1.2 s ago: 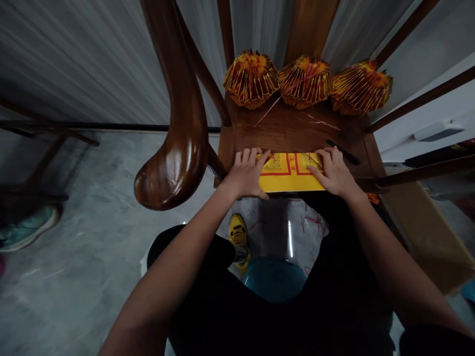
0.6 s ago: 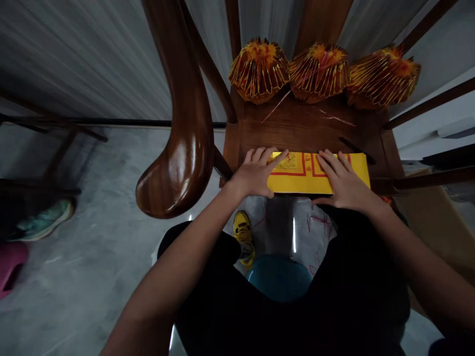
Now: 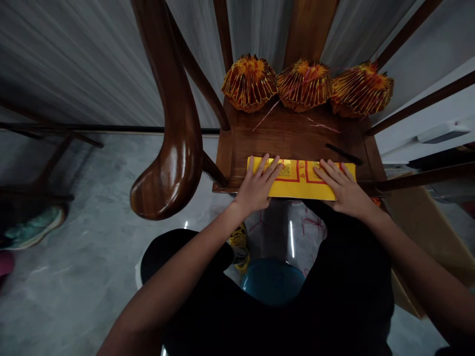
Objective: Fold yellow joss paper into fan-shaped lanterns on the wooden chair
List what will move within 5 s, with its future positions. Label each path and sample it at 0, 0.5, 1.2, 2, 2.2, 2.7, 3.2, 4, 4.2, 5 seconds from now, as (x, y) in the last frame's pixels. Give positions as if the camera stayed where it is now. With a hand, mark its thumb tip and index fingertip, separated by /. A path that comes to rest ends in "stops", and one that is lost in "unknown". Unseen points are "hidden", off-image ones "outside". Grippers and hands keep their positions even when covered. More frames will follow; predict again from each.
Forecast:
yellow joss paper stack: (301, 179) (301, 182) (308, 156) (304, 156) (296, 163) (294, 162) (292, 165) (294, 176) (292, 171) (290, 165)
left hand: (267, 197)/(283, 165) (254, 189)/(276, 176) (270, 155)/(255, 150) (264, 160)/(258, 151) (256, 162)/(248, 142) (280, 175)/(293, 161) (283, 184)/(288, 161) (267, 186)/(278, 181) (266, 179)/(278, 175) (261, 173)/(280, 162)
right hand: (318, 198)/(314, 169) (344, 196)/(328, 185) (338, 167)/(348, 158) (333, 158)/(339, 159) (330, 161)/(334, 162) (317, 164)/(307, 145) (308, 177)/(303, 157) (326, 188)/(312, 174) (331, 182)/(320, 176) (324, 177)/(313, 167)

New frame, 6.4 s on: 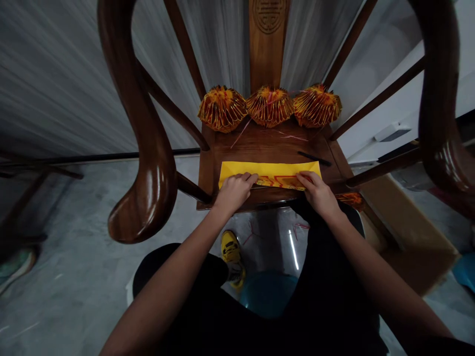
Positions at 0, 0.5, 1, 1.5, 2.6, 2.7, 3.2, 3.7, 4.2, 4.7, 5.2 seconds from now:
yellow joss paper stack: (271, 175) (269, 176) (269, 177) (270, 176) (272, 179) (273, 178) (271, 178) (271, 177) (272, 185) (276, 189) (276, 186)
left hand: (245, 186)/(255, 181) (243, 186)/(252, 182) (243, 187)/(251, 184) (246, 184)/(250, 186) (247, 169)/(240, 176) (246, 168)/(239, 174) (245, 164)/(238, 173) (247, 166)/(241, 171) (258, 206)/(251, 195) (245, 207)/(261, 192) (252, 186)/(251, 183)
right hand: (307, 188)/(294, 175) (306, 191)/(294, 185) (305, 188)/(297, 185) (299, 184)/(301, 184) (294, 167)/(299, 174) (294, 166)/(299, 173) (295, 165)/(300, 173) (296, 162)/(300, 170) (300, 196)/(298, 192) (310, 197)/(294, 190) (296, 177)/(301, 173)

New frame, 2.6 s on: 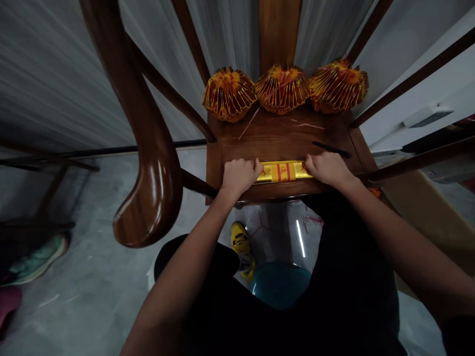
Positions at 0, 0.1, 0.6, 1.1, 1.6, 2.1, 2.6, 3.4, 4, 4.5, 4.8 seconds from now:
yellow joss paper stack: (283, 171) (284, 170) (282, 170) (282, 168) (283, 177) (288, 182) (288, 179) (287, 184) (282, 175) stops
left hand: (256, 160)/(248, 168) (254, 159)/(247, 166) (254, 155)/(246, 164) (255, 157)/(248, 163) (268, 201)/(260, 188) (254, 201)/(271, 186) (261, 179)/(259, 176) (268, 180)/(263, 172) unknown
right hand: (307, 157)/(312, 165) (307, 156)/(312, 164) (309, 155)/(313, 164) (309, 152)/(313, 160) (313, 189)/(311, 184) (325, 191)/(307, 182) (311, 170)/(315, 165) (310, 179)/(310, 168) (305, 176)/(304, 164) stops

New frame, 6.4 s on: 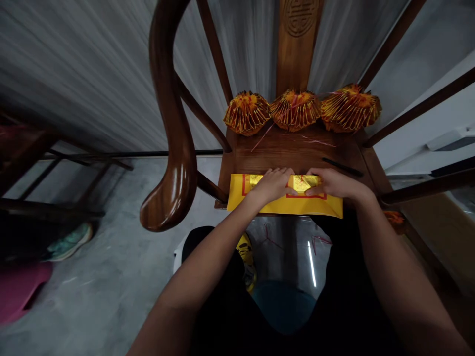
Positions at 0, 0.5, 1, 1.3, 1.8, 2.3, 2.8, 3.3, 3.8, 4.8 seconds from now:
yellow joss paper stack: (284, 194) (286, 197) (285, 196) (280, 192) (275, 190) (276, 188) (277, 189) (283, 192) (287, 194) (286, 195)
left hand: (296, 191)/(292, 179) (297, 193)/(293, 181) (289, 194)/(290, 181) (270, 193)/(269, 178) (262, 187)/(258, 176) (262, 183)/(258, 173) (262, 189)/(258, 176) (256, 200)/(259, 181) (261, 201)/(262, 185) (261, 200)/(272, 184)
right hand: (305, 193)/(306, 185) (303, 194)/(306, 186) (304, 195)/(305, 187) (302, 193)/(303, 185) (297, 191)/(297, 182) (294, 182)/(296, 173) (297, 181)/(301, 173) (310, 192)/(306, 178) (318, 188)/(311, 177) (324, 187)/(307, 176)

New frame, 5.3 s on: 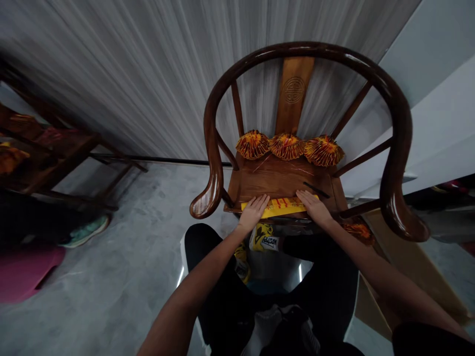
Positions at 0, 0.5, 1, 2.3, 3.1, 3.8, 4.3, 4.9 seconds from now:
left hand: (262, 209)/(269, 198) (261, 209)/(270, 197) (262, 214)/(272, 203) (259, 210)/(265, 206) (278, 205)/(281, 193) (278, 204)/(280, 190) (278, 204)/(280, 189) (278, 208)/(279, 193)
right hand: (308, 204)/(295, 192) (312, 204)/(295, 190) (313, 203)/(296, 191) (309, 199)/(298, 192) (297, 201)/(289, 188) (302, 199)/(306, 186) (303, 197)/(307, 187) (304, 201)/(307, 190)

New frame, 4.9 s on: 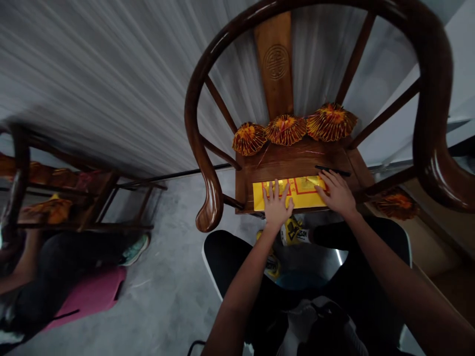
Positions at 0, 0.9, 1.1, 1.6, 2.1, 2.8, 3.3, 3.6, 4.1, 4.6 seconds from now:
thin red string: (261, 159) (261, 159) (263, 159) (272, 170) (292, 228) (309, 239) (300, 232) (295, 229) (286, 208) (274, 218)
left hand: (290, 200)/(288, 184) (278, 175)/(275, 171) (270, 171)/(268, 166) (268, 192)/(274, 188) (292, 233)/(297, 231) (274, 262)/(284, 261) (232, 262)/(239, 255) (204, 271)/(206, 258) (200, 269)/(196, 258) (205, 267)/(204, 265)
right hand: (318, 187)/(318, 173) (318, 188)/(319, 174) (319, 189)/(320, 175) (320, 188)/(321, 175) (301, 217)/(294, 218) (346, 190)/(344, 205) (432, 156)/(416, 176) outside/(474, 153) (450, 96)/(420, 121) (362, 112)/(360, 132)

